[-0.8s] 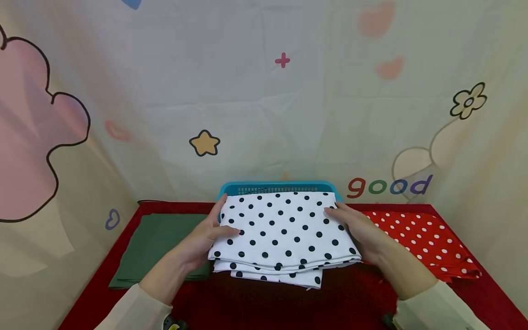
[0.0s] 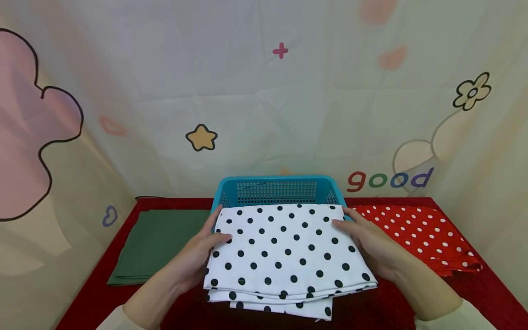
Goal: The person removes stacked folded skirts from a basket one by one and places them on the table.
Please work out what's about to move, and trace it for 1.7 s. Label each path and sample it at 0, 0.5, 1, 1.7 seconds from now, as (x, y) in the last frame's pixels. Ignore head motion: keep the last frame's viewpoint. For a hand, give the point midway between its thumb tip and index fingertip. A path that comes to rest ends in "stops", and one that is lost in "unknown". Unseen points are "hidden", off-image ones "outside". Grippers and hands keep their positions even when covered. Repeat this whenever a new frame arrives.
white skirt with black polka dots: (285, 256) (286, 276) (285, 290) (282, 305)
left hand: (231, 215) (232, 232) (231, 243) (234, 276)
right hand: (331, 210) (333, 226) (331, 238) (327, 265)

